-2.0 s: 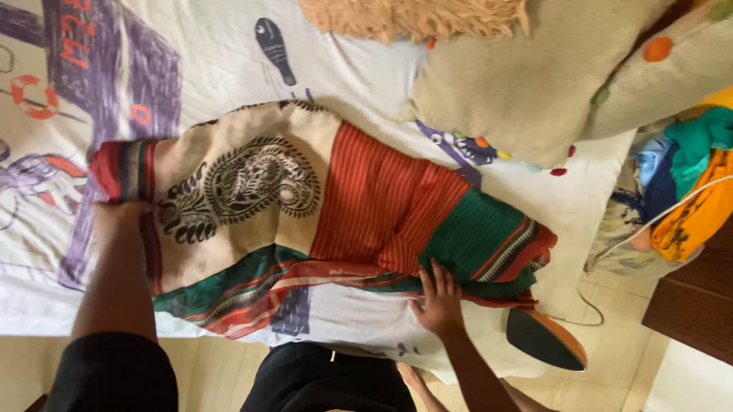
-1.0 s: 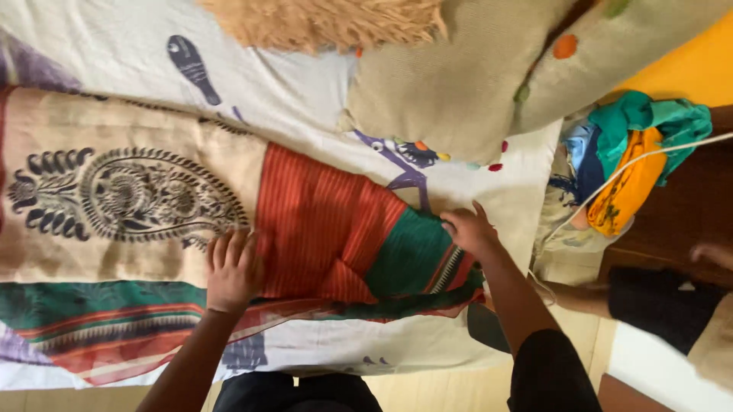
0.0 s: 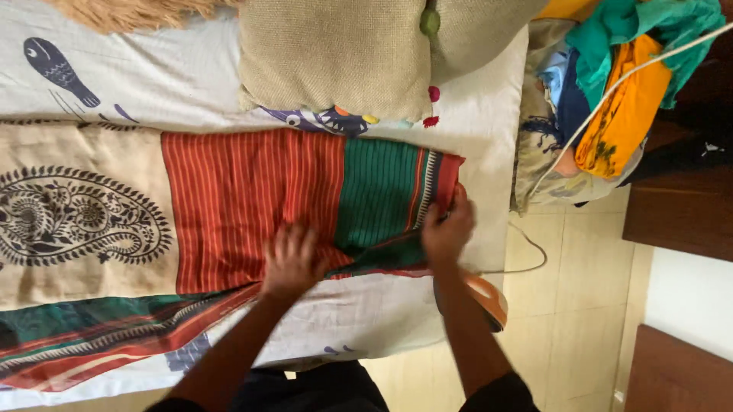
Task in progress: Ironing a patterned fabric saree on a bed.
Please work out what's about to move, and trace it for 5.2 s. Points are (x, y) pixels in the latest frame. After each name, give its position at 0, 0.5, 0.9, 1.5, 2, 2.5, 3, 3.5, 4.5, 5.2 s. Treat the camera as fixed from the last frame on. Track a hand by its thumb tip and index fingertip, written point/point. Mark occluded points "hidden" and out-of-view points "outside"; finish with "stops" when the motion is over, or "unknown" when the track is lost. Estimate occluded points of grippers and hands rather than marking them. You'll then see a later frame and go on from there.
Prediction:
red, green and cream patterned saree: (183, 229) (185, 229) (179, 245) (180, 222) (177, 231) (121, 242) (70, 227) (85, 212) (142, 208) (130, 244)
left hand: (328, 259)/(310, 227) (293, 275)/(292, 260) (261, 315)/(251, 285) (218, 329)/(218, 301) (44, 313)/outside outside outside outside outside outside
right hand: (434, 205)/(456, 187) (341, 283)/(336, 266) (375, 283)/(383, 261) (384, 307)/(378, 279) (247, 271)/(232, 239) (269, 156)/(275, 134) (245, 128)/(256, 109) (232, 278)/(218, 249) (331, 370)/(335, 362) (333, 359)/(330, 340)

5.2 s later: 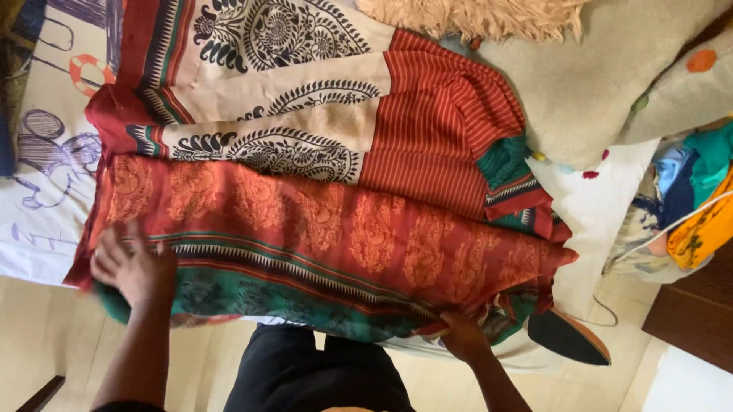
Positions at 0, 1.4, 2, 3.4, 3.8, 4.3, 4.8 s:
red, green and cream patterned saree: (326, 183) (341, 187) (351, 159) (364, 172) (342, 190) (344, 193) (342, 210)
left hand: (157, 247)/(124, 231) (170, 248)/(183, 226) (331, 43)/(320, 23) (271, 26)/outside (186, 268)/(145, 256) (151, 291)/(141, 287) (145, 318)/(114, 314)
right hand: (441, 332)/(440, 317) (473, 301)/(464, 280) (561, 133)/(574, 134) (587, 125)/(605, 102) (472, 307)/(501, 306) (484, 352)/(487, 351) (488, 370)/(476, 358)

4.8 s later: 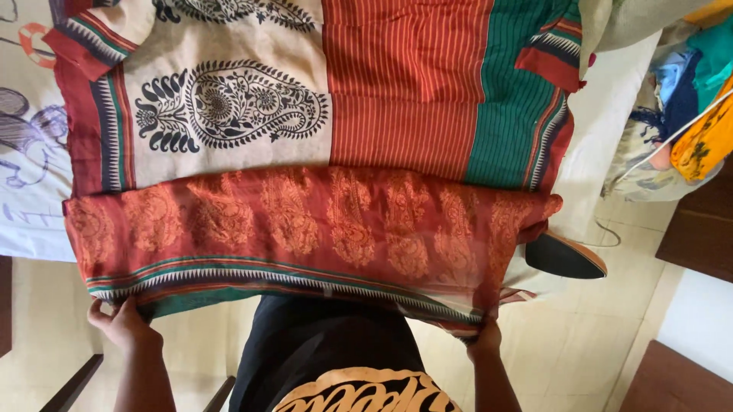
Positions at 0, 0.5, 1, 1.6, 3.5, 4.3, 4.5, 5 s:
red, green and cream patterned saree: (321, 166) (316, 142) (333, 142) (353, 96) (332, 142) (293, 127) (277, 137) (268, 144)
left hand: (134, 296)/(102, 296) (130, 298)/(132, 296) (93, 216)/(75, 197) (171, 154)/(154, 91) unknown
right hand: (490, 312)/(477, 301) (497, 269)/(493, 261) (535, 199)/(531, 191) (450, 169)/(489, 126) (539, 80)/(578, 61) (472, 265)/(482, 259) (486, 265)/(484, 261) (480, 288)/(497, 293)

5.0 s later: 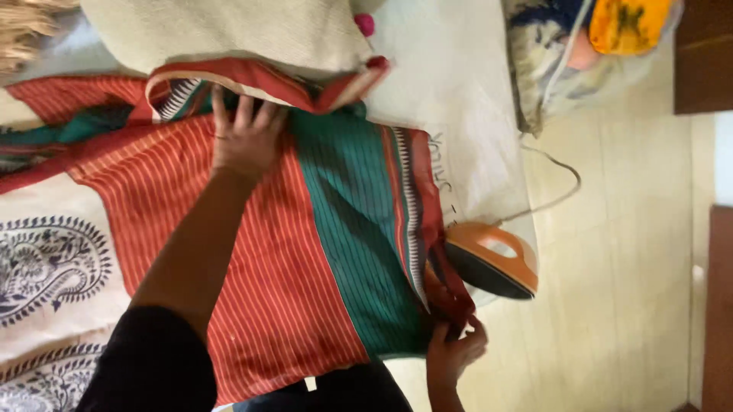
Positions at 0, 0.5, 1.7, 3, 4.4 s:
orange and white clothes iron: (490, 260) (490, 260) (486, 241) (343, 271) (161, 247)
left hand: (275, 124)/(282, 98) (97, 194)/(55, 164) (232, 344)/(227, 327) (318, 314)/(290, 291) (161, 255)/(121, 237)
right hand: (429, 315)/(453, 311) (286, 117)/(297, 100) (523, 246)/(516, 213) (355, 276)/(367, 252) (153, 249)/(189, 232)

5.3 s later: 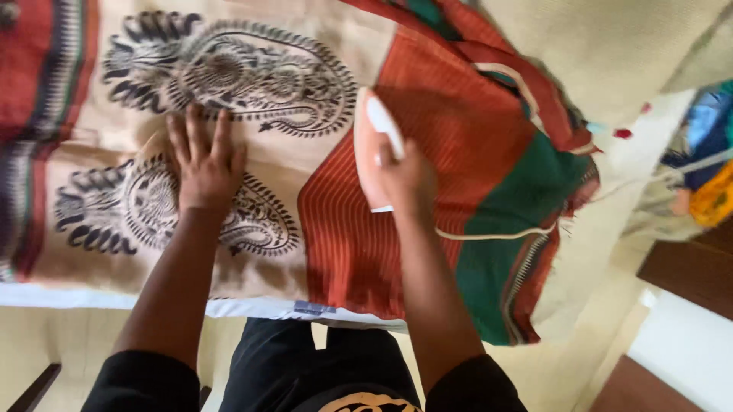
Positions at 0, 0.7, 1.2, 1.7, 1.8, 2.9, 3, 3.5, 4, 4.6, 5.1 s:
orange and white clothes iron: (379, 147) (302, 117) (252, 95) (71, 221) (57, 201) outside (196, 63) (260, 91) (336, 84) (397, 61) (330, 79)
left hand: (240, 152)/(240, 112) (108, 202)/(75, 176) (62, 203)/(16, 188) (16, 245)/outside (16, 248)/outside (14, 242)/outside (12, 245)/outside (10, 247)/(17, 253) (87, 150)/(59, 129) (262, 73)/(238, 25) (169, 125)/(151, 89)
right hand: (385, 143)/(399, 156) (296, 132)/(320, 122) (247, 97)/(274, 89) (59, 246)/(87, 221) (43, 219)/(59, 189) outside (194, 70)/(223, 64) (245, 90)/(280, 74) (317, 88)/(350, 77) (387, 61)/(415, 57) (328, 102)/(354, 79)

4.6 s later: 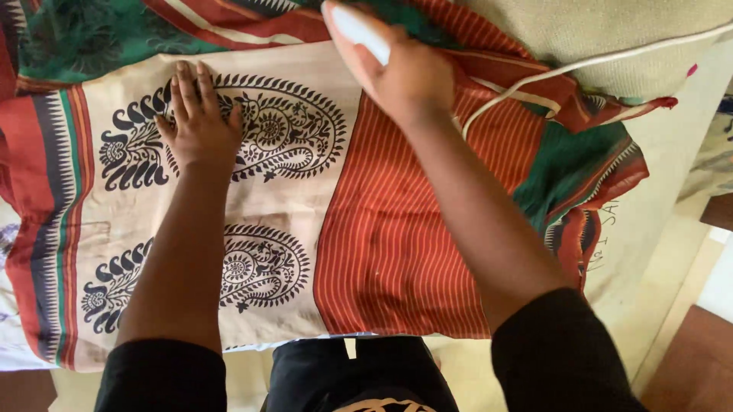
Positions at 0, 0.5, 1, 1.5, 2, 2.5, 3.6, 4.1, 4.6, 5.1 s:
red, green and cream patterned saree: (321, 195) (321, 195) (321, 195) (321, 195) (321, 195) (321, 195) (452, 193) (457, 203) (515, 208) (480, 185)
orange and white clothes iron: (369, 48) (303, 92) (161, 315) (317, 331) (430, 340) (416, 312) (623, 285) (647, 264) (662, 282) (650, 302)
left hand: (238, 104)/(199, 63) (164, 186)/(136, 156) (97, 324)/(76, 305) (109, 317)/(84, 294) (99, 323)/(60, 306) (306, 301)/(284, 282) (522, 333)/(526, 316) (545, 349)/(537, 345) (605, 173)/(616, 145) (589, 131)/(588, 113)
right hand: (357, 52)/(387, 38) (308, 117)/(328, 83) (151, 352)/(158, 319) (324, 368)/(324, 341) (428, 371)/(427, 344) (407, 324)/(422, 312) (630, 288)/(635, 295) (653, 265)/(658, 271) (669, 285)/(666, 292) (658, 309)/(655, 315)

